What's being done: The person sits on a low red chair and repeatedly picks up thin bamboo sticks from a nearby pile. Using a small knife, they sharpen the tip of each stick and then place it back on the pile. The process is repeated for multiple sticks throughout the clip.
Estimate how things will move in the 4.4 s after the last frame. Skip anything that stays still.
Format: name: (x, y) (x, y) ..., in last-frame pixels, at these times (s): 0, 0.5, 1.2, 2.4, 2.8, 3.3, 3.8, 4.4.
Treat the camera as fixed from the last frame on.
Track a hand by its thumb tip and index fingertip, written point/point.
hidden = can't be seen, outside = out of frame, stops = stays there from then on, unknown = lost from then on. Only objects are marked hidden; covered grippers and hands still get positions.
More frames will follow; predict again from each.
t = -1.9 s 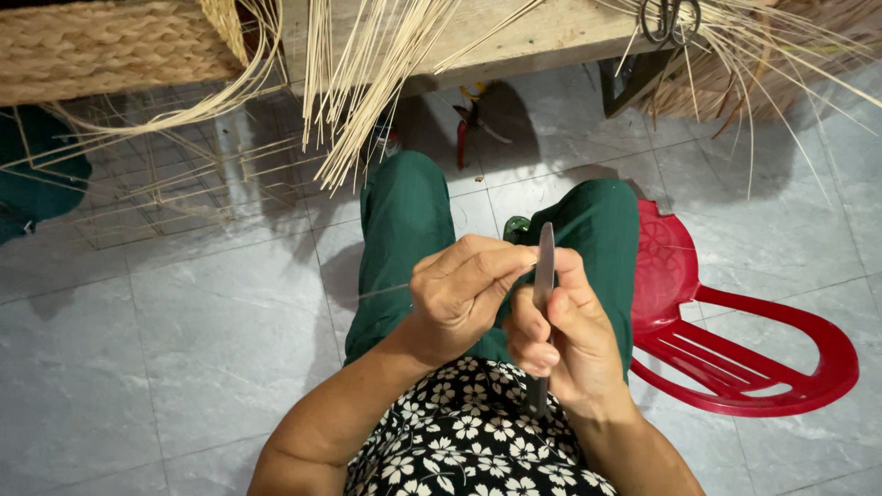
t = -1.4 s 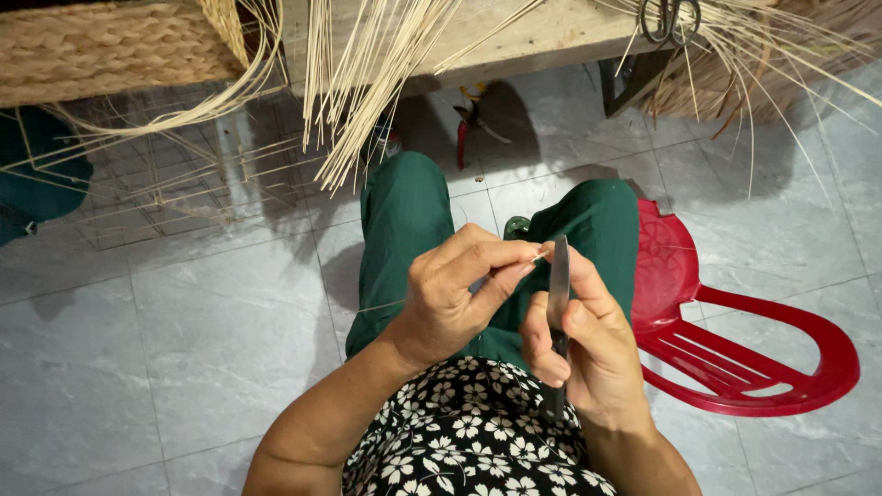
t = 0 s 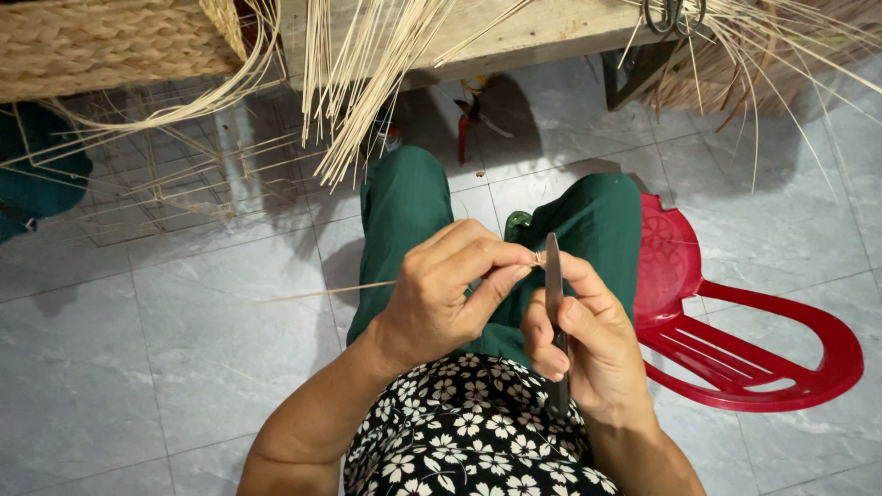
small knife: (557, 322) (556, 318) (554, 311) (562, 306) (551, 315) (553, 301) (547, 302) (483, 336)
thin bamboo stick: (391, 282) (398, 282) (396, 283) (387, 290) (391, 274) (389, 292) (393, 208) (555, 256)
left hand: (522, 269)/(523, 255) (527, 270)/(527, 260) (527, 266)/(529, 256) (521, 268)/(525, 259) (518, 266)/(521, 257) (528, 265)/(531, 257) (515, 251)/(514, 212) (607, 217)/(584, 214)
right hand: (575, 304)/(546, 259) (583, 294)/(551, 272) (577, 284)/(556, 275) (580, 282)/(554, 252) (567, 290)/(541, 255) (568, 277)/(550, 254) (555, 277)/(537, 257) (430, 279)/(429, 290)

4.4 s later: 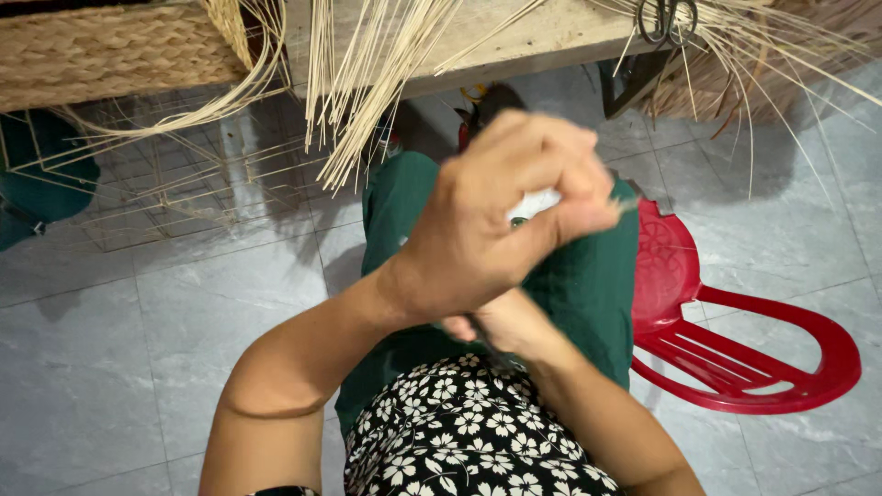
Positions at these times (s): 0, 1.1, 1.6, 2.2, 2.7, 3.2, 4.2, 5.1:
small knife: (482, 336) (506, 276) (570, 237) (584, 270) (594, 268) (540, 284) (537, 261) (552, 238)
thin bamboo stick: (551, 255) (520, 181) (551, 191) (422, 181) (632, 190) (652, 169) (613, 153) (502, 269)
left hand: (599, 215)/(577, 212) (579, 18)/outside (556, 133)/(551, 97) (444, 182)/(446, 169) (456, 235)/(470, 209) (502, 276)/(512, 279) (498, 284)/(510, 276) (494, 280)/(500, 280)
right hand: (430, 280)/(430, 291) (489, 255)/(478, 258) (534, 225)/(530, 225) (586, 251)/(566, 212) (598, 244)/(576, 215) (530, 274)/(522, 243) (532, 264)/(525, 245) (544, 236)/(536, 226)

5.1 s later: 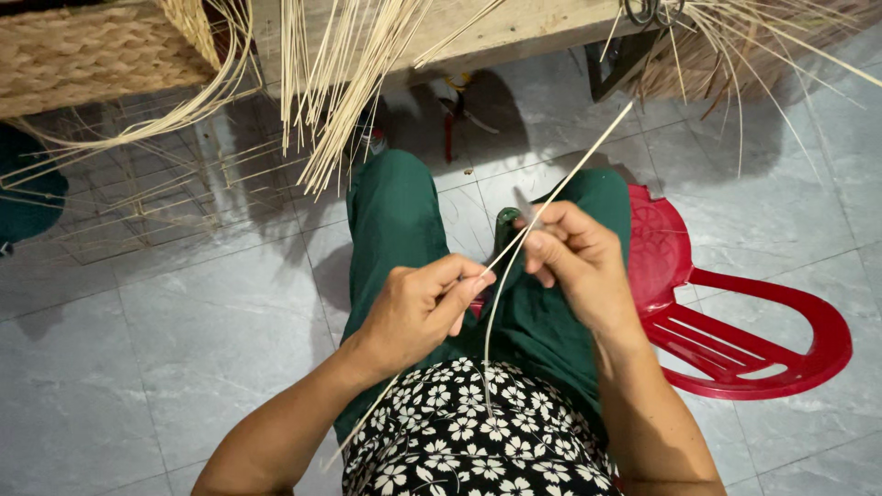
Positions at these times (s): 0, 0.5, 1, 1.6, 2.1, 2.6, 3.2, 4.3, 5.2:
small knife: (540, 234) (573, 219) (565, 207) (497, 282) (502, 276) (498, 264) (523, 258) (518, 242) (542, 208)
thin bamboo stick: (489, 269) (438, 300) (427, 258) (480, 260) (477, 265) (461, 277) (448, 297) (432, 273) (367, 152)
long bamboo shaving: (491, 320) (516, 283) (514, 261) (483, 314) (490, 313) (486, 306) (506, 290) (492, 273) (488, 270)
left hand: (481, 281)/(488, 280) (433, 309)/(440, 312) (420, 270)/(436, 271) (460, 287)/(463, 288) (450, 301)/(455, 299) (453, 292)/(453, 295) (441, 309)/(440, 310) (450, 249)/(465, 254) (371, 152)/(375, 146)
right hand: (533, 232)/(524, 222) (561, 190)/(552, 184) (548, 186)/(545, 151) (484, 277)/(469, 261) (492, 271)/(481, 250) (489, 260)/(477, 252) (510, 241)/(498, 235) (504, 218)/(488, 189) (535, 186)/(535, 164)

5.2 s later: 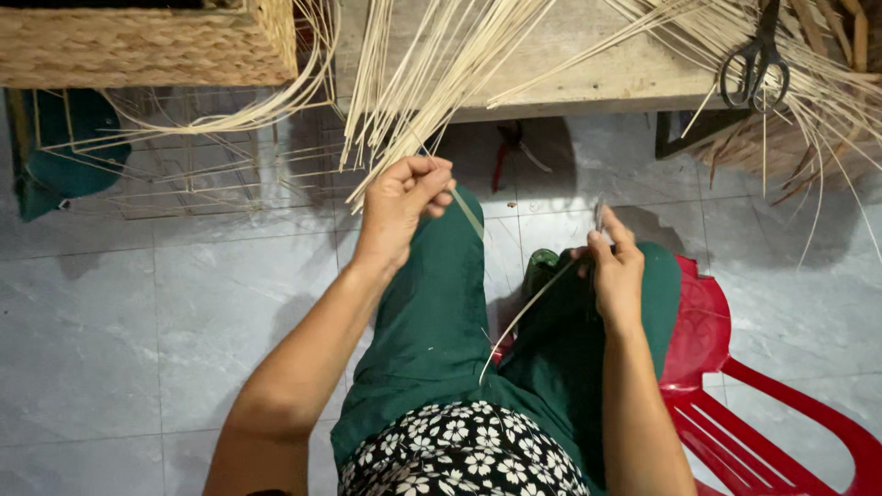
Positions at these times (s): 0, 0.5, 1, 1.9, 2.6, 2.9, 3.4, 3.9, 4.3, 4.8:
small knife: (598, 255) (595, 322) (625, 325) (617, 306) (593, 295) (628, 251) (582, 245) (570, 240) (565, 237) (563, 236)
thin bamboo stick: (438, 171) (486, 209) (551, 283) (534, 322) (488, 299) (494, 275) (356, 85) (366, 79) (370, 78) hidden
left hand: (443, 172)/(447, 166) (567, 246)/(565, 245) (547, 296)/(556, 268) (530, 327)/(535, 322) (491, 297)/(494, 296) (457, 299)/(460, 300) (380, 70)/(374, 71) (369, 54)/(368, 58) (374, 62)/(371, 63) (403, 82)/(403, 82)
right hand: (596, 232)/(601, 208) (597, 310)/(604, 258) (626, 309)/(620, 263) (612, 288)/(601, 269) (588, 271)/(583, 224) (634, 219)/(632, 180) (580, 207)/(571, 196) (564, 213)/(556, 203) (557, 212)/(549, 202) (556, 210)/(546, 202)

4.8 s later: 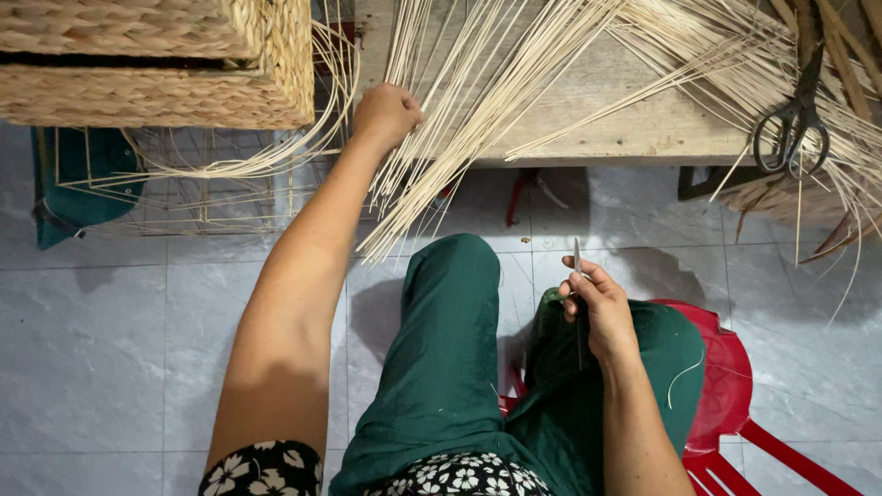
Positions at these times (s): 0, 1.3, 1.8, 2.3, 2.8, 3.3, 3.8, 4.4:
small knife: (579, 303) (580, 312) (579, 318) (576, 317) (590, 320) (606, 397) (627, 436) (566, 409)
thin bamboo stick: hidden hidden hidden (636, 102) (635, 97) (777, 329) (633, 389) (431, 433)
left hand: (418, 116)/(418, 115) (391, 98)/(388, 98) (523, 141)/(523, 136) (538, 135)/(533, 133) (569, 157)/(578, 139) (499, 352)/(520, 347) (432, 406)/(448, 391) (395, 434)/(396, 402)
right hand: (574, 276)/(564, 262) (575, 285)/(566, 270) (574, 288)/(564, 275) (572, 287)/(563, 273) (593, 281)/(581, 265) (615, 370)/(613, 322) (658, 404)/(631, 352) (570, 373)/(548, 352)

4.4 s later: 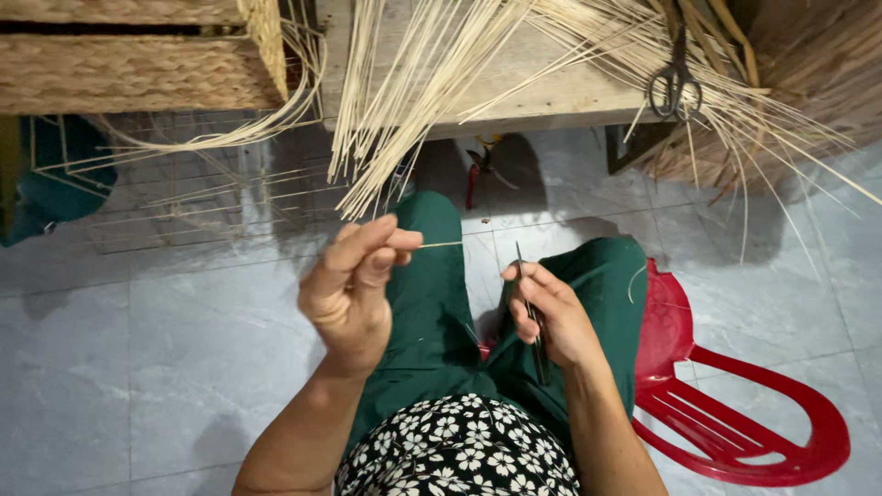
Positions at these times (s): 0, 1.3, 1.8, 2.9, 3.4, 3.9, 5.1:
small knife: (531, 314) (585, 302) (517, 287) (571, 328) stops
thin bamboo stick: (420, 245) (578, 259) (543, 243) (540, 262) stops
left hand: (393, 251)/(391, 221) (456, 404)/(471, 388) (443, 264)/(448, 208) (555, 271)/(564, 250) (553, 273)/(564, 250) (551, 272)/(562, 248) (547, 268)/(559, 252)
right hand: (528, 279)/(508, 272) (601, 262)/(563, 243) (534, 285)/(515, 268) (585, 298)/(569, 251) (580, 299)/(569, 252) (579, 301)/(568, 254) (581, 292)/(573, 249)

